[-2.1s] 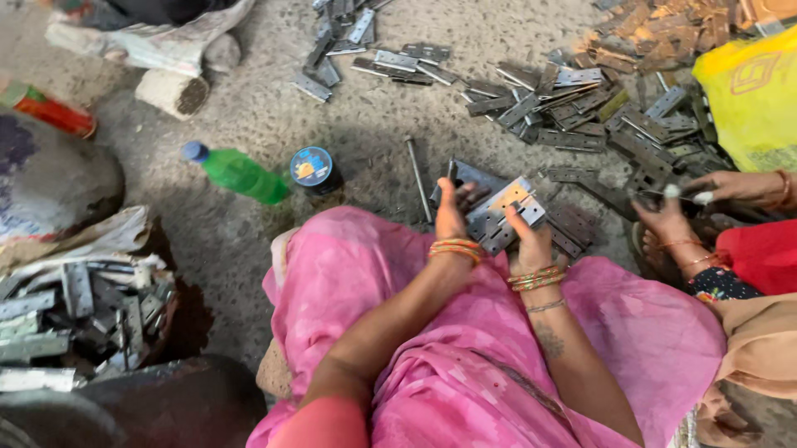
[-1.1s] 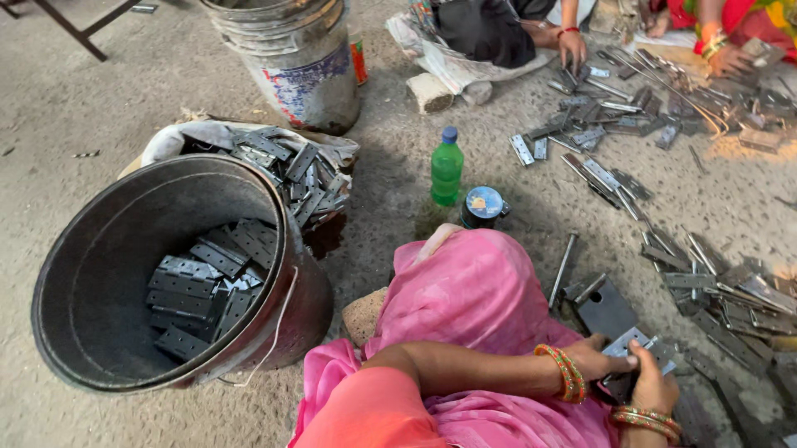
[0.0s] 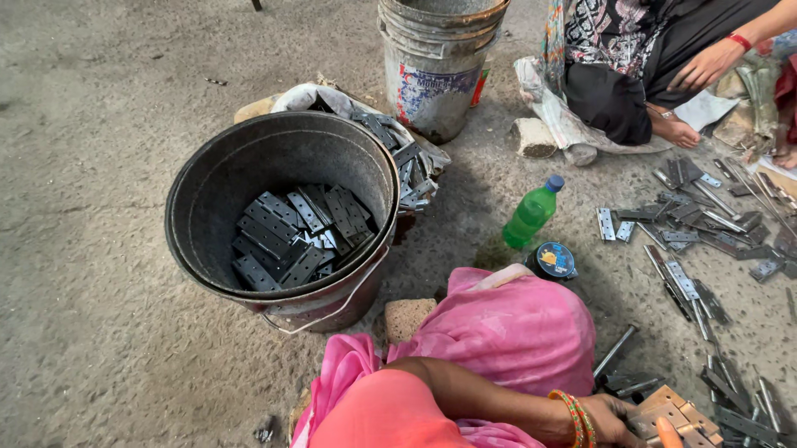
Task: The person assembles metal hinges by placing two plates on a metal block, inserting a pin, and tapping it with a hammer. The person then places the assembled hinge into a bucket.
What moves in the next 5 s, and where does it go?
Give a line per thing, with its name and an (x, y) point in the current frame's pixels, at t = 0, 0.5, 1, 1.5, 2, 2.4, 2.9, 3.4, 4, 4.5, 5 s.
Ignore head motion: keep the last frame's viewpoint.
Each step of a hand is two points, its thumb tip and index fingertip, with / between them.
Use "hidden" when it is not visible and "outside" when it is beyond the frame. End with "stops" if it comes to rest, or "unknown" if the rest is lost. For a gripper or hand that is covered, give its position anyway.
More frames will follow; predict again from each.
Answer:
stack of steel hinges: (673, 419) (648, 302) (468, 151) (293, 213) hidden hidden hidden hidden hidden hidden hidden
left hand: outside/(658, 439) (648, 334)/(645, 320) (492, 177)/(487, 167) (553, 204)/(568, 205) (655, 344)/(657, 358) (670, 379)/(665, 389) (622, 347)/(621, 359) (631, 359)/(628, 372) (636, 362)/(632, 373) outside/(641, 438) outside
right hand: (707, 415)/(701, 403) (703, 413)/(684, 385) (703, 417)/(684, 395) outside/(719, 440) outside outside outside outside outside outside outside

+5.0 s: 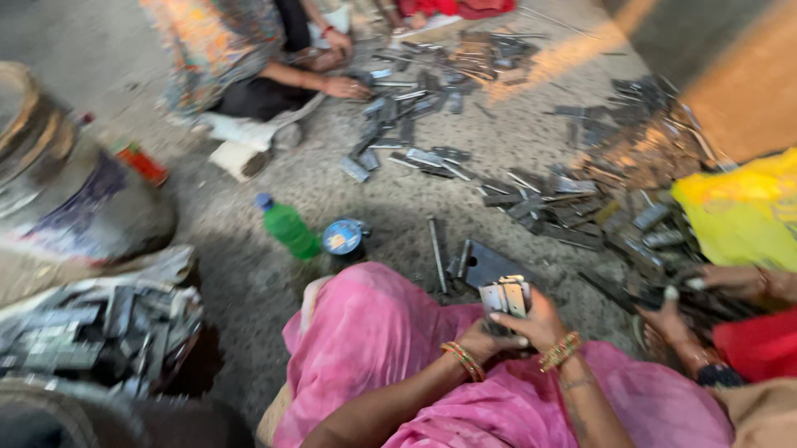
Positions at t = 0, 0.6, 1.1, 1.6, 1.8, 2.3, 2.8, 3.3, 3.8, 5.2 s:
stack of steel hinges: (504, 301) (499, 280) (198, 298) hidden hidden hidden hidden hidden hidden hidden
single steel hinge: (463, 260) (463, 260) (463, 260) (463, 260) (463, 260) (463, 260) (480, 255) (498, 267) stops
long steel bolt used as a hammer: (437, 254) (437, 254) (437, 254) (437, 254) (437, 254) (437, 254) (437, 254) (439, 238) (424, 239) (425, 243)
left hand: (524, 341)/(527, 323) (515, 319)/(512, 299) (244, 309)/(227, 273) (127, 328)/(146, 296) (270, 259)/(287, 242) (479, 241)/(476, 237) (490, 268)/(479, 246) (439, 254)/(430, 247) (432, 242)/(434, 253) (475, 286)/(475, 245)
right hand: (496, 316)/(502, 288) (519, 297)/(514, 276) (527, 286)/(519, 266) (523, 308)/(517, 292) (558, 303)/(553, 296) (568, 300)/(567, 298) (548, 283)/(549, 279) (501, 293)/(509, 273) (501, 294)/(511, 273) (533, 283)/(549, 272)

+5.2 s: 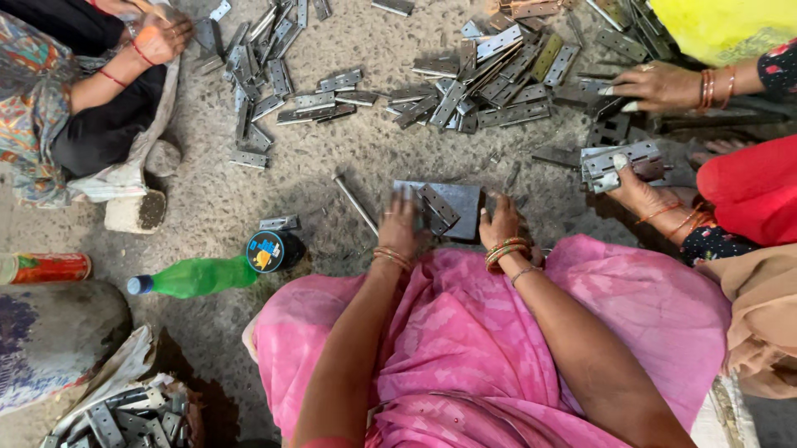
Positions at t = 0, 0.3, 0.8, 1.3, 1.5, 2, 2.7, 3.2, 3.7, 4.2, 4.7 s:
single steel hinge: (437, 208) (442, 216) (439, 218) (397, 141) (415, 190) (445, 189) (463, 204) (454, 202) (458, 207) stops
long steel bolt used as a hammer: (356, 205) (356, 205) (356, 205) (356, 205) (356, 205) (356, 205) (353, 203) (339, 183) (447, 197) (363, 191) (419, 201)
left hand: (424, 229)/(404, 187) (436, 244)/(432, 196) (423, 223)/(422, 208) (392, 162)/(398, 162) (405, 181)/(400, 186) (431, 186)/(435, 187) (372, 223)/(358, 220) (354, 199)/(356, 199) (423, 239)/(419, 221) (385, 237)/(383, 220) (408, 226)/(407, 223)
right hand: (480, 201)/(493, 181) (477, 204)/(488, 185) (479, 205)/(488, 187) (479, 206)/(491, 187) (478, 208)/(485, 190) (466, 202)/(474, 187) (463, 203)/(464, 189) (457, 208)/(452, 193) stops

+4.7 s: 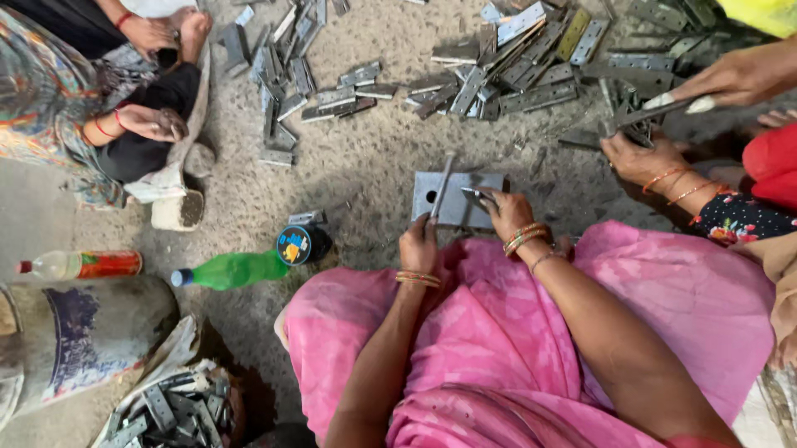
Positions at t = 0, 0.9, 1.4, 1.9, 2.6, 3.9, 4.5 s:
single steel hinge: (478, 197) (487, 211) (506, 220) (456, 213) (439, 178) (414, 178) (373, 198)
long steel bolt used as a hammer: (441, 190) (370, 209) stops
stack of steel hinges: hidden hidden hidden hidden (571, 163) (571, 163) (505, 225)
left hand: (430, 216)/(429, 212) (472, 211)/(471, 205) (484, 226)/(485, 219) (463, 216)/(461, 208) (429, 177)/(430, 182) (401, 183)/(407, 192) (364, 208)/(368, 218)
right hand: (480, 197)/(476, 183) (498, 212)/(494, 212) (520, 212)/(513, 204) (524, 202)/(518, 190) (510, 205)/(511, 189) (508, 201)/(519, 185) (530, 180)/(560, 161)

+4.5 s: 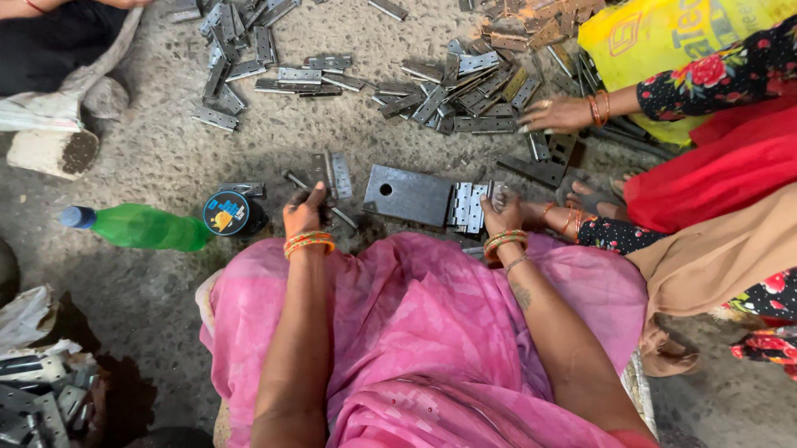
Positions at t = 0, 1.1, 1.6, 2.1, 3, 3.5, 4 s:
single steel hinge: (331, 175) (357, 157) (360, 160) (365, 162) (370, 169) (415, 180) hidden
stack of steel hinges: (472, 207) (452, 192) (452, 192) (452, 192) (476, 191) (434, 195) (381, 251)
left hand: (320, 184)/(322, 194) (350, 167)/(352, 181) (352, 167)/(354, 181) (357, 169)/(358, 183) (360, 176)/(363, 185) (404, 189)/(406, 192) (406, 226)/(408, 206)
right hand: (476, 186)/(501, 176) (452, 193)/(504, 163) (459, 197)/(491, 178) (461, 197)/(483, 180) (487, 193)/(508, 175) (465, 184)/(462, 164) (417, 200)/(419, 182)

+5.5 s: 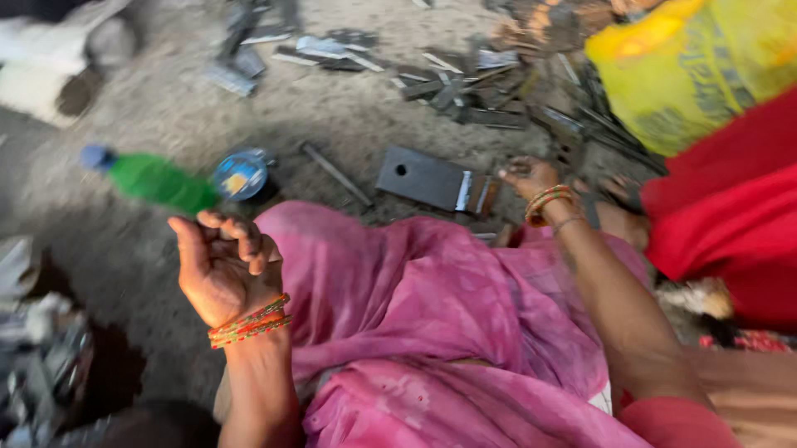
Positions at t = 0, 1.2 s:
left hand: (171, 220)/(218, 223) (371, 142)/(392, 160)
right hand: (497, 171)/(508, 161) (467, 199)/(464, 159)

